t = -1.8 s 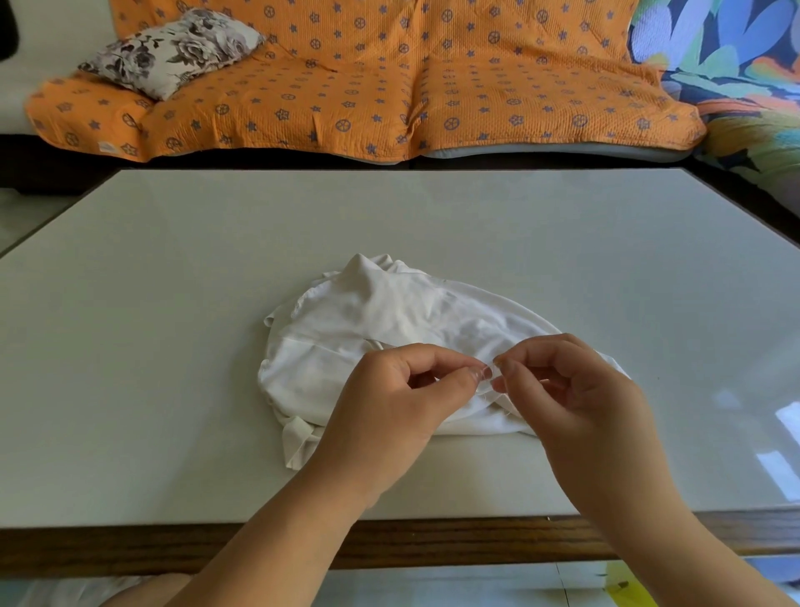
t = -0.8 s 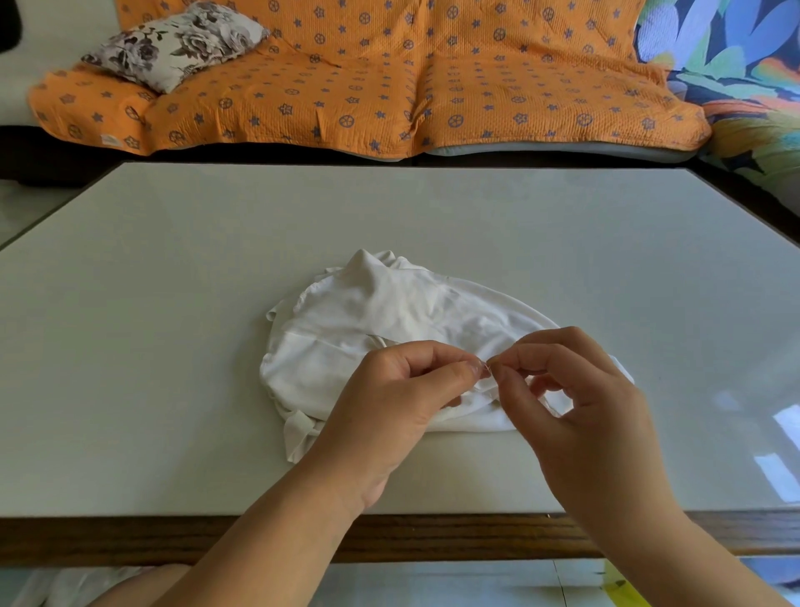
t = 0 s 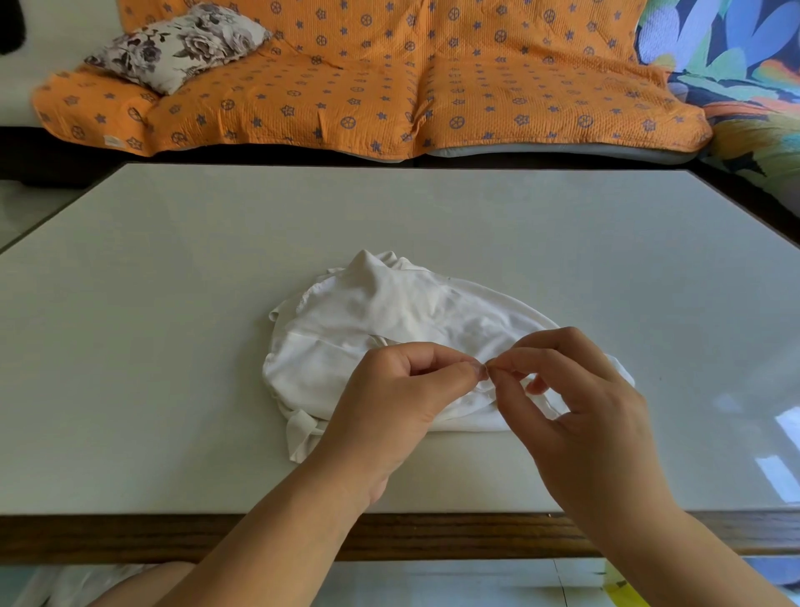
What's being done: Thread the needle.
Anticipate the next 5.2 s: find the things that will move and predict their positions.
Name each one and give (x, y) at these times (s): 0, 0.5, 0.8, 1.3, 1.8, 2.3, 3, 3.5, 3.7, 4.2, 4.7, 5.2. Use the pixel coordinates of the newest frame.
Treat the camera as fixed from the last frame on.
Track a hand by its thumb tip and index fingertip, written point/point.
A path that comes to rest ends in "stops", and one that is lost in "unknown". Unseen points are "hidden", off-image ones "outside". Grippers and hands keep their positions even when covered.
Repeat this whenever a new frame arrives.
sewing needle: (484, 369) hidden hidden hidden (487, 378) (488, 375) (489, 371) (486, 364) (484, 361) (481, 353) hidden hidden
white thread: hidden hidden hidden (421, 437) (493, 380) (466, 407) (424, 449) hidden hidden hidden hidden hidden
left hand: (477, 361)/(491, 368) (476, 364)/(489, 374) (485, 361)/(492, 370) (474, 367)/(487, 374) (483, 373)/(500, 383) (474, 367)/(494, 382) (475, 373)/(493, 386) (489, 380)/(509, 356) (498, 385)/(510, 373) (485, 374)/(504, 379) (490, 384)/(503, 413) (488, 388)/(511, 402)
right hand: (498, 377)/(490, 373) (498, 374)/(487, 372) (499, 373)/(490, 371) (489, 391)/(470, 364) (506, 385)/(495, 389) (533, 368)/(496, 354) (505, 366)/(497, 381) (505, 375)/(494, 384) (496, 379)/(498, 393) (509, 383)/(474, 370) (495, 394)/(494, 403) (500, 383)/(498, 404)

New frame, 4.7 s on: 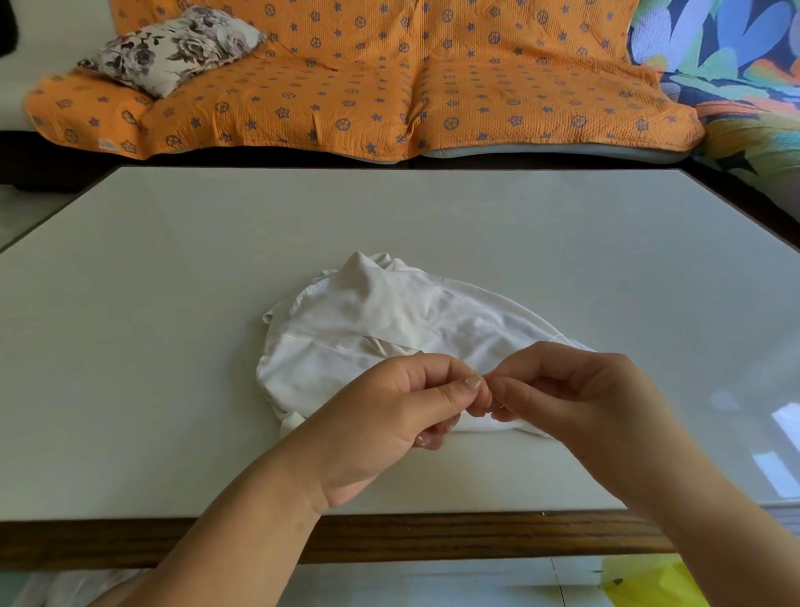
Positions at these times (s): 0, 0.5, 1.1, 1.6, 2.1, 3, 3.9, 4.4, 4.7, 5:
left hand: (482, 383)/(494, 413) (480, 388)/(503, 401) (473, 369)/(491, 376) (479, 373)/(488, 383) (476, 390)/(485, 419) (475, 372)/(480, 378) (481, 374)/(490, 376) (477, 375)/(491, 371) (474, 379)/(490, 386) (475, 373)/(488, 380)
right hand: (487, 393)/(486, 403) (493, 383)/(490, 404) (485, 372)/(482, 364) (488, 382)/(499, 388) (488, 391)/(493, 404) (528, 361)/(522, 358) (496, 387)/(490, 384) (502, 382)/(498, 379) (496, 386)/(487, 385) (496, 387)/(486, 382)

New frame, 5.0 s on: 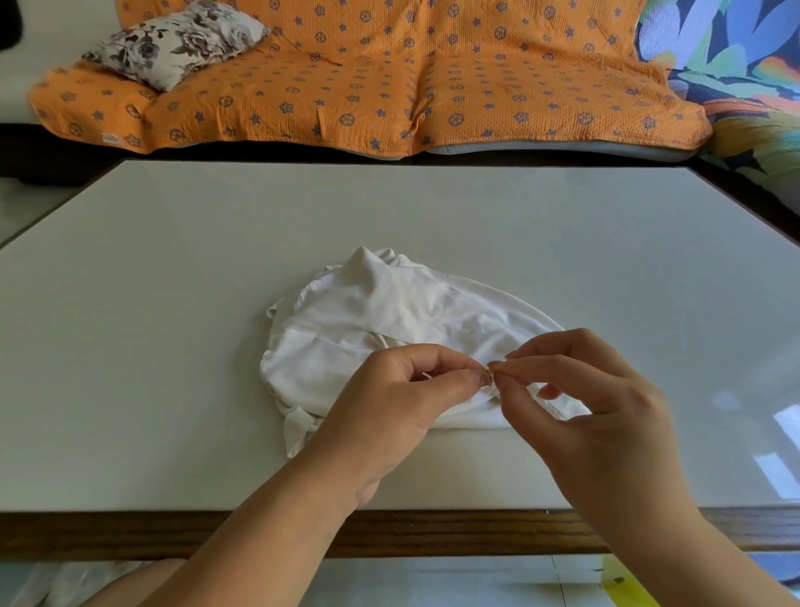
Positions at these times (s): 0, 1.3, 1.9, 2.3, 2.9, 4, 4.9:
sewing needle: (490, 374) hidden hidden hidden (484, 380) hidden (421, 356)
white thread: (492, 378) (443, 432) (441, 434) (439, 435) (441, 431) (501, 314) (454, 353)
left hand: (481, 369)/(494, 376) (483, 369)/(494, 373) (479, 369)/(486, 376) (477, 381)/(486, 389) (481, 377)/(494, 388) (398, 328)/(419, 343) (417, 357)/(434, 365)
right hand: (502, 383)/(492, 378) (500, 381)/(488, 376) (499, 392)/(493, 352) (490, 394)/(478, 388) (532, 365)/(500, 356) (659, 282)/(643, 279) (512, 333)/(486, 339)

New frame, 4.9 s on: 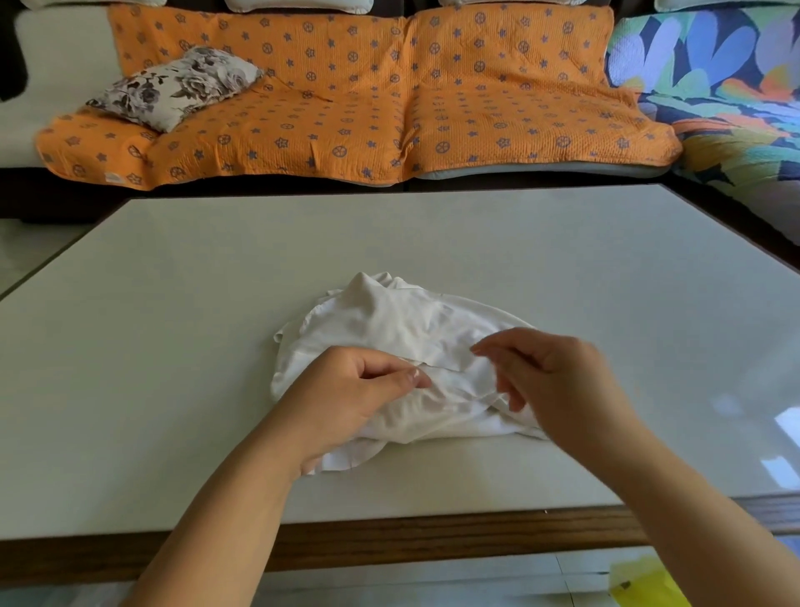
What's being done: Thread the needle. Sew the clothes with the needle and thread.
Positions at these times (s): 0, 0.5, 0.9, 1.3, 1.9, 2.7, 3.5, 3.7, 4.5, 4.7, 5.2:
sewing needle: (420, 370) (420, 368) (420, 366) (419, 364) (448, 368) hidden hidden hidden hidden hidden hidden
white thread: (450, 367) (437, 376) (427, 383) (439, 370) hidden hidden (499, 393) (510, 385) (473, 524) stops
left hand: (416, 371)/(433, 378) (415, 377)/(430, 388) (409, 383)/(419, 391) (410, 352)/(416, 353) (458, 395)/(463, 403) (365, 346)/(380, 326) (455, 412)/(477, 437) (438, 424)/(461, 450) (368, 353)/(380, 333) (367, 358)/(376, 332) (357, 352)/(357, 349)
right hand: (502, 345)/(479, 352) (496, 344)/(491, 286) (453, 384)/(442, 403) (447, 391)/(437, 413) (441, 382)/(436, 381) (614, 273)/(597, 270) (595, 310)/(584, 307) (625, 304)/(609, 299) (496, 356)/(489, 365) (477, 365)/(477, 377) (474, 358)/(477, 370)

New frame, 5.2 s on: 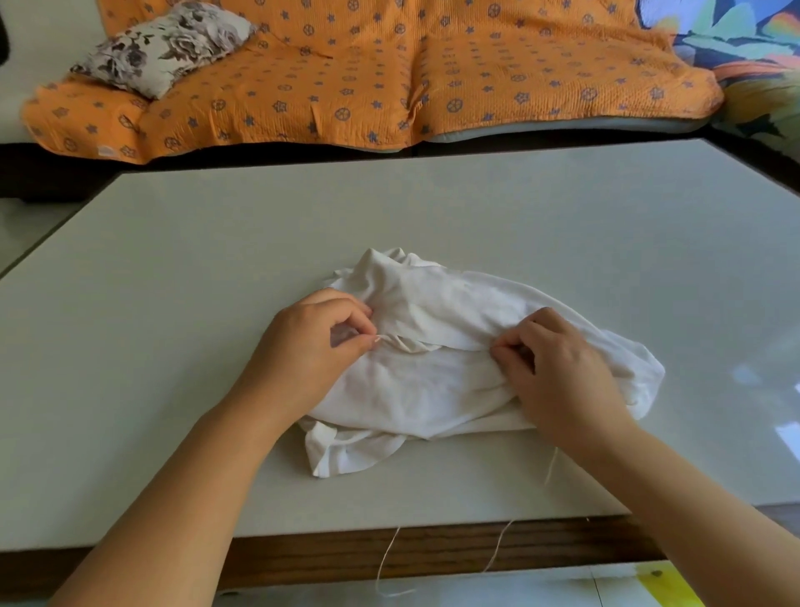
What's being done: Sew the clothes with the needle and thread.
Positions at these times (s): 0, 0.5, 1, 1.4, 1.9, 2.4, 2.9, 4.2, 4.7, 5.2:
white garment with small print: (438, 354) (448, 364) (468, 370) (467, 364) (486, 392) (485, 391) (482, 390) (483, 394) (461, 324) (454, 322)
sewing needle: hidden hidden hidden hidden hidden hidden (502, 360) (505, 358) (513, 349) (516, 348)
left hand: (370, 341)/(371, 338) (373, 324)/(370, 328) (414, 349)/(411, 348) (511, 369)/(501, 330) (496, 360)/(508, 354) (491, 358)/(505, 362) (483, 351)/(495, 359) (492, 354)/(506, 354) (505, 367)/(519, 355) (515, 371)/(526, 360)
right hand: (502, 345)/(504, 358) (555, 327)/(551, 331) (550, 342)/(547, 346) (540, 350)/(531, 354) (528, 353)/(515, 354) (532, 349)/(523, 349) (519, 374)/(507, 382) (520, 367)/(506, 371) (521, 363)/(518, 383) (514, 358)/(507, 361)

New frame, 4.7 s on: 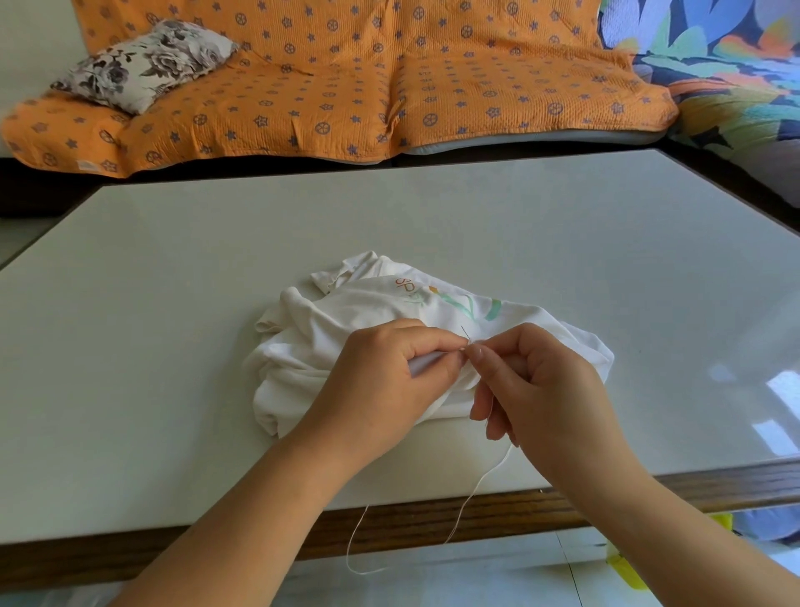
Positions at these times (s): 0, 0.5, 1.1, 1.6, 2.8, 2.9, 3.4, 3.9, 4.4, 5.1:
white garment with small print: (419, 313) (411, 311) (423, 317) (430, 329) stops
sewing needle: (466, 334) (470, 334) (522, 294) (587, 230) (559, 269) hidden hidden hidden hidden hidden
white thread: (468, 501) (471, 497) (475, 490) (422, 514) (423, 450) (425, 451) (487, 347) (502, 336) hidden hidden
left hand: (460, 351)/(473, 341) (466, 353)/(479, 345) (465, 354)/(473, 340) (464, 364)/(481, 354) (465, 365)/(480, 358) (469, 365)/(481, 357) (463, 363)/(477, 357) (463, 366)/(479, 361) (469, 363)/(481, 355) (470, 363)/(479, 357)
right hand: (473, 346)/(471, 365) (468, 342)/(463, 346) (527, 284)/(512, 302) (572, 244)/(570, 242) (557, 285)/(536, 293) (533, 300)/(506, 306) (523, 316)/(513, 325) (550, 293)/(528, 296) (492, 355)/(484, 363) (477, 371)/(464, 350)

